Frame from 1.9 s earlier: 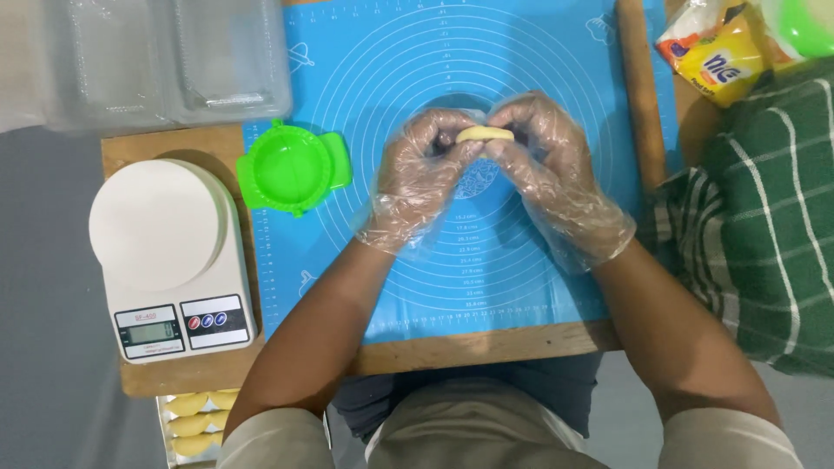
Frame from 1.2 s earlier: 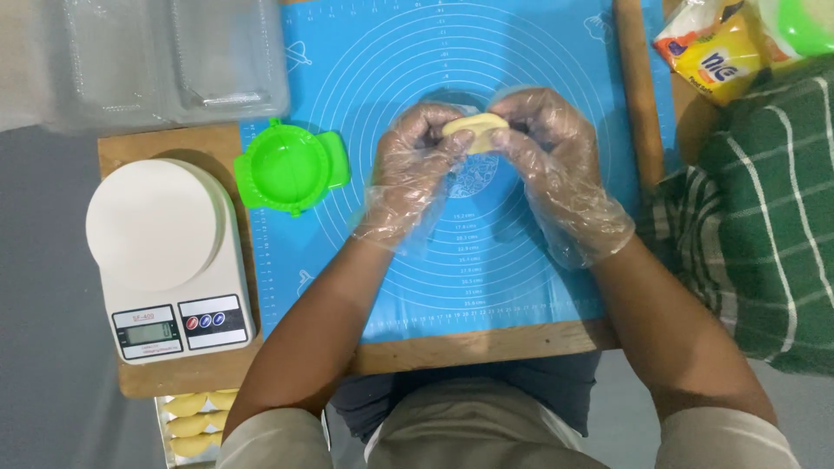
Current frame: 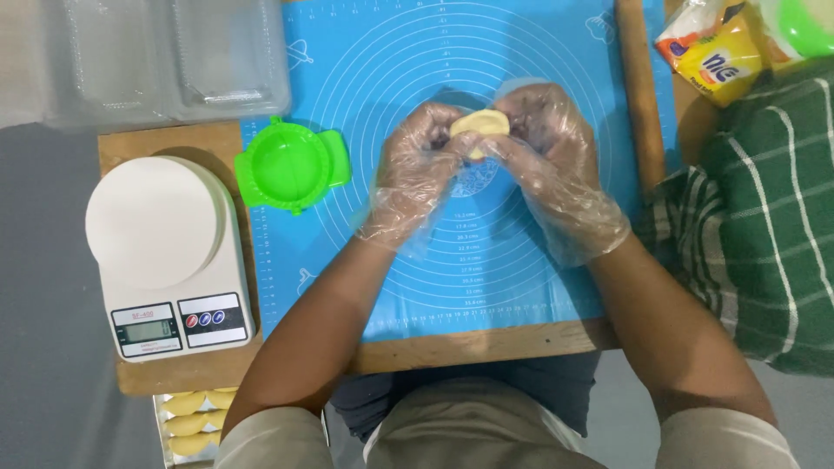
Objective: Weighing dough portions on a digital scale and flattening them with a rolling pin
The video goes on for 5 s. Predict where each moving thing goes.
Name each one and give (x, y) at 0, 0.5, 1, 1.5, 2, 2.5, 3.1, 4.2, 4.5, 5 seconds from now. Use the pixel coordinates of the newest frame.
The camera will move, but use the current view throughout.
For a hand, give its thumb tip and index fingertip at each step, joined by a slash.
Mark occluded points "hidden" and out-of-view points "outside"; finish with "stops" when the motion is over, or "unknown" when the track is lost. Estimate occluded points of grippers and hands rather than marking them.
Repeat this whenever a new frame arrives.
pale yellow dough piece: (480, 128) (480, 132) (483, 136) (485, 134) (479, 130) (489, 139) (476, 129) (474, 134) (482, 148) (477, 138)
left hand: (483, 138)/(476, 124) (484, 131)/(470, 107) (450, 137)/(468, 96) (482, 135)/(473, 107) (477, 132)/(470, 111) (484, 151)/(478, 140) (481, 135)/(467, 118) (476, 137)/(471, 127) (491, 145)/(484, 126) (477, 134)/(473, 124)
right hand: (486, 137)/(498, 109) (481, 138)/(486, 116) (501, 138)/(488, 131) (493, 128)/(490, 110) (483, 127)/(483, 109) (488, 131)/(488, 130) (477, 138)/(485, 111) (485, 135)/(483, 129) (488, 135)/(489, 138) (494, 131)/(489, 116)

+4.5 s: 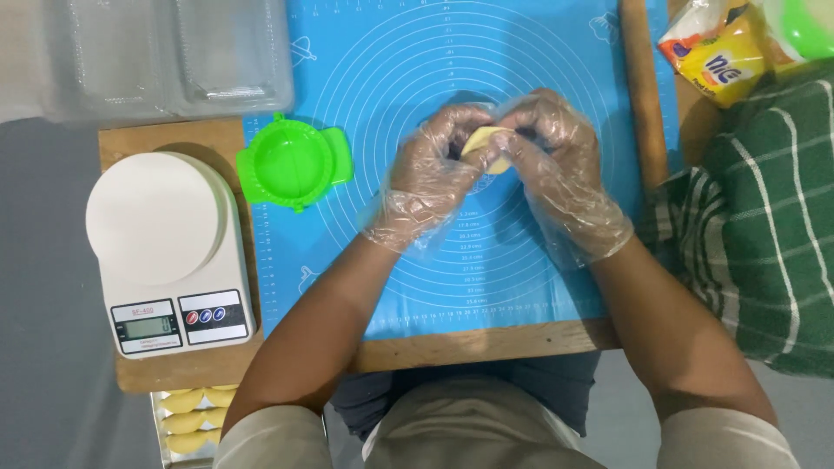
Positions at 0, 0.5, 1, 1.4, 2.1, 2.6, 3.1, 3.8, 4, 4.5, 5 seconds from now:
pale yellow dough piece: (487, 146) (482, 136) (474, 129) (477, 135) (482, 131) (473, 128) (494, 136) (496, 144) (479, 134) stops
left hand: (496, 143)/(489, 124) (482, 132)/(478, 121) (475, 123)/(469, 109) (480, 128)/(473, 117) (492, 129)/(481, 110) (475, 121)/(468, 110) (493, 138)/(485, 125) (496, 141)/(486, 129) (484, 132)/(473, 127) (490, 128)/(476, 105) (484, 133)/(475, 113)
right hand: (493, 133)/(494, 136) (500, 129)/(494, 114) (484, 136)/(487, 118) (484, 138)/(486, 125) (486, 131)/(491, 113) (482, 136)/(485, 118) (497, 124)/(496, 119) (492, 127)/(491, 132) (493, 128)/(491, 124) stops

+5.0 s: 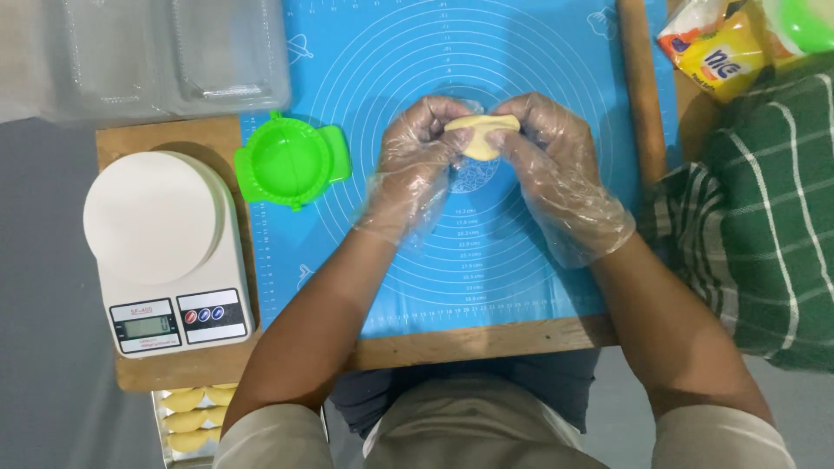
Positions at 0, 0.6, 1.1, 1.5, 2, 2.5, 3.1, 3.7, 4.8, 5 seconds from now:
left hand: (482, 130)/(472, 111) (500, 141)/(488, 120) (476, 130)/(475, 119) (484, 137)/(477, 118) (487, 122)/(474, 100) (482, 119)/(469, 104) (478, 109)/(470, 99) (491, 123)/(483, 103) (486, 132)/(477, 101) (494, 138)/(484, 101)
right hand: (490, 132)/(490, 120) (487, 128)/(493, 129) (485, 134)/(492, 107) (496, 127)/(494, 115) (485, 140)/(499, 115) (490, 129)/(497, 103) (489, 133)/(492, 119) (495, 129)/(498, 116) stops

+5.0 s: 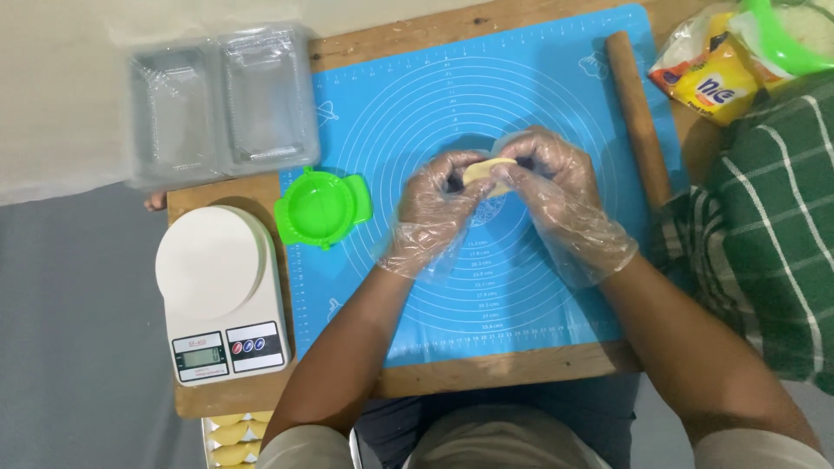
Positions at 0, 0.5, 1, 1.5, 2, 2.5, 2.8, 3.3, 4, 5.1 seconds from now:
pale yellow dough piece: (490, 173) (478, 167) (474, 166) (478, 170) (483, 168) (477, 167) (490, 175) (480, 170) stops
left hand: (494, 177)/(481, 146) (493, 172)/(477, 159) (483, 166)/(467, 152) (474, 162)/(464, 151) (481, 163)/(470, 139) (475, 164)/(465, 146) (488, 174)/(480, 161) (476, 157)/(470, 147) (485, 173)/(472, 157) (481, 166)/(471, 154)

